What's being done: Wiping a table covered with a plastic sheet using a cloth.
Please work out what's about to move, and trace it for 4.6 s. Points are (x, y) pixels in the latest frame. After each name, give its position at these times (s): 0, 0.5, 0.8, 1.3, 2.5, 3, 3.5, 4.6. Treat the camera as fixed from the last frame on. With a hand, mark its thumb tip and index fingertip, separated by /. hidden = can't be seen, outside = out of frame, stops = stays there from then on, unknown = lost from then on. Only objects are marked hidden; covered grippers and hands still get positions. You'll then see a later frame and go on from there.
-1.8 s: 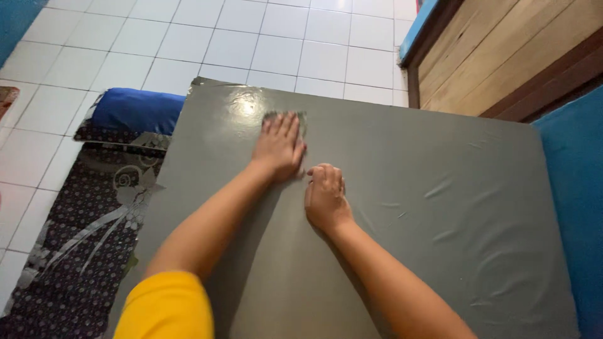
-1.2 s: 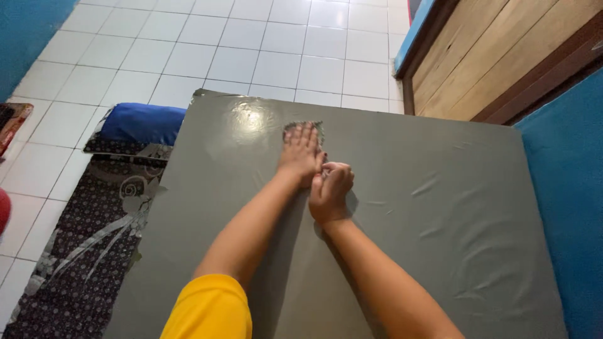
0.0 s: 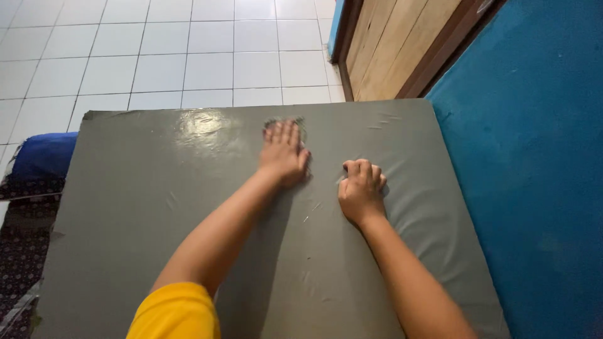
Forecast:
small pink and pale green cloth: (285, 148) (323, 139) (324, 131) (276, 151) (358, 136) (373, 117) (404, 123) (357, 202)
left hand: (306, 149)/(292, 124) (341, 140)/(330, 114) (345, 132)/(331, 106) (298, 149)/(281, 126) (380, 140)/(367, 111) (397, 120)/(385, 90) (426, 129)/(419, 99) (380, 211)/(370, 176)
right hand: (346, 182)/(346, 167) (358, 179)/(362, 158) (356, 177)/(360, 157) (357, 178)/(362, 157) (423, 176)/(429, 161) (422, 175)/(430, 157) (429, 175)/(440, 152) (441, 173)/(441, 156)

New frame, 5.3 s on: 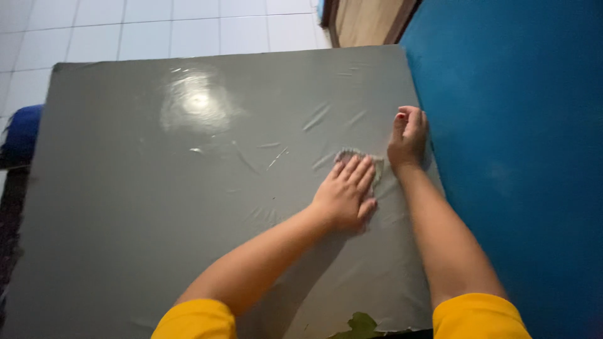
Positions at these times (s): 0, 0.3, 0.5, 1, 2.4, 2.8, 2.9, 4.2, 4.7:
small pink and pale green cloth: (354, 186) (332, 178) (322, 145) (316, 175) (263, 220) (234, 179) (233, 151) (286, 152) (281, 262)
left hand: (374, 202)/(370, 165) (352, 189)/(344, 154) (343, 149)/(330, 117) (337, 182)/(327, 148) (285, 225)/(270, 190) (256, 176)/(240, 147) (252, 149)/(234, 124) (305, 152)/(295, 124) (298, 271)/(295, 232)
right hand: (399, 115)/(401, 110) (381, 117)/(389, 116) (379, 119)/(386, 118) (366, 129)/(379, 122) (318, 173)/(319, 165) (317, 173)/(318, 164) (317, 173)/(320, 163) (320, 173)/(319, 160) (326, 169)/(322, 162)

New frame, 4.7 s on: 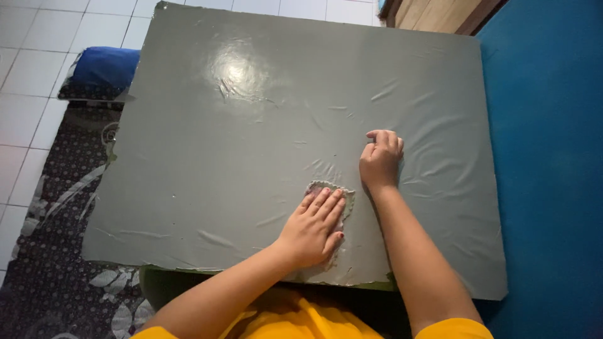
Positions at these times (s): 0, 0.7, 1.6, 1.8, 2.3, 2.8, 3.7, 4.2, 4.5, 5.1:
small pink and pale green cloth: (324, 222) (284, 179) (285, 242) (286, 242) (289, 244) (299, 233) (322, 215) (328, 212) (315, 215) (295, 227)
left hand: (340, 232)/(340, 196) (303, 180)/(290, 151) (290, 225)/(297, 197) (292, 215)/(297, 200) (293, 223)/(305, 216) (286, 223)/(283, 218) (291, 206)/(285, 188) (294, 222)/(287, 215) (268, 197)/(269, 189) (264, 205)/(252, 187)
right hand: (375, 143)/(371, 136) (372, 139)/(367, 133) (298, 245)/(307, 227) (295, 245)/(309, 227) (299, 243)/(304, 238) (321, 232)/(326, 229) (352, 210)/(355, 205) (365, 207)/(362, 201) (357, 218)/(354, 214) (334, 227)/(337, 214)

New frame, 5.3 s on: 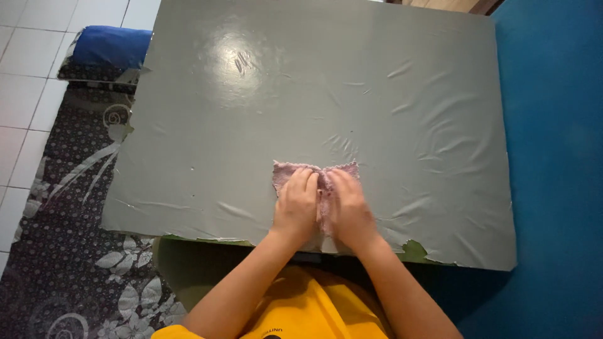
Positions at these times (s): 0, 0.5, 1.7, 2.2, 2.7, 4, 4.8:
small pink and pale green cloth: (318, 198) (320, 156) (321, 86) (315, 112) (313, 172) (225, 154) (216, 190)
left hand: (314, 193)/(313, 174) (317, 161)/(312, 132) (321, 84)/(314, 63) (315, 111)/(306, 88) (312, 173)/(305, 145) (225, 154)/(207, 131) (222, 192)/(200, 168)
right hand: (335, 191)/(333, 173) (324, 159)/(327, 131) (326, 85)/(331, 61) (318, 112)/(324, 87) (318, 173)/(323, 146) (226, 153)/(220, 127) (218, 192)/(204, 166)

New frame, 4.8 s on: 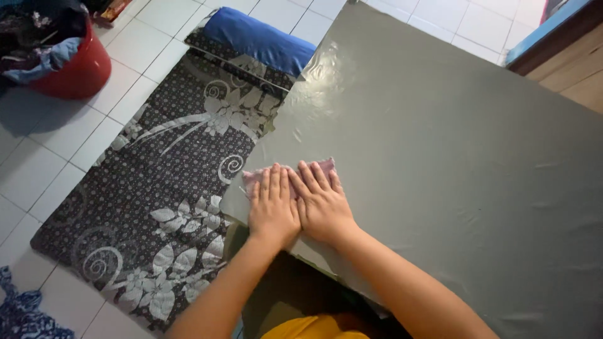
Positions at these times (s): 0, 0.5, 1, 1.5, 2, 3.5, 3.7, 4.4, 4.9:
small pink and pale green cloth: (292, 198) (292, 160) (313, 193) (317, 184) (382, 188) (463, 265) (484, 259) (539, 289) (551, 261)
left hand: (294, 200)/(281, 170) (293, 159)/(282, 130) (313, 196)/(308, 164) (316, 191)/(313, 159) (379, 188)/(380, 158) (461, 268)/(474, 235) (485, 264)/(497, 232) (543, 289)/(555, 257) (560, 261)/(574, 233)
right hand: (298, 202)/(292, 172) (299, 161)/(299, 134) (321, 198)/(325, 169) (326, 191)/(327, 162) (389, 193)/(396, 166) (464, 273)/(483, 247) (484, 266)/(506, 240) (543, 293)/(564, 269) (550, 264)/(577, 242)

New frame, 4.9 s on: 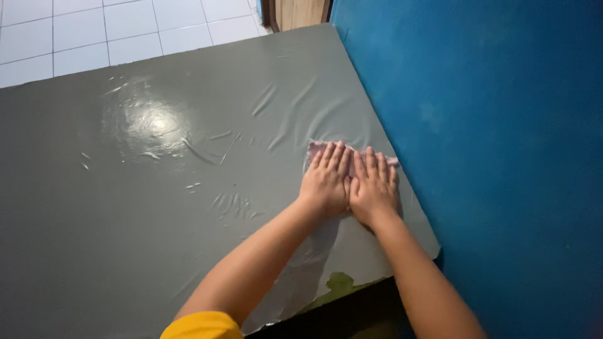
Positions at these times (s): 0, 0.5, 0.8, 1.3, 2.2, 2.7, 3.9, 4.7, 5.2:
small pink and pale green cloth: (351, 179) (346, 157) (327, 202) (285, 165) (229, 207) (195, 183) (212, 201) (197, 201) (152, 251)
left hand: (350, 177)/(346, 148) (344, 154)/(339, 128) (325, 204)/(319, 174) (282, 162)/(271, 136) (226, 211)/(211, 185) (190, 184)/(173, 159) (213, 206)/(195, 183) (194, 204)/(177, 180) (157, 257)/(134, 230)
right hand: (356, 180)/(360, 151) (349, 155)/(354, 129) (331, 200)/(336, 171) (286, 162)/(287, 133) (230, 207)/(226, 176) (193, 180)/(187, 152) (213, 201)/(204, 177) (195, 201)/(187, 175) (154, 257)/(135, 229)

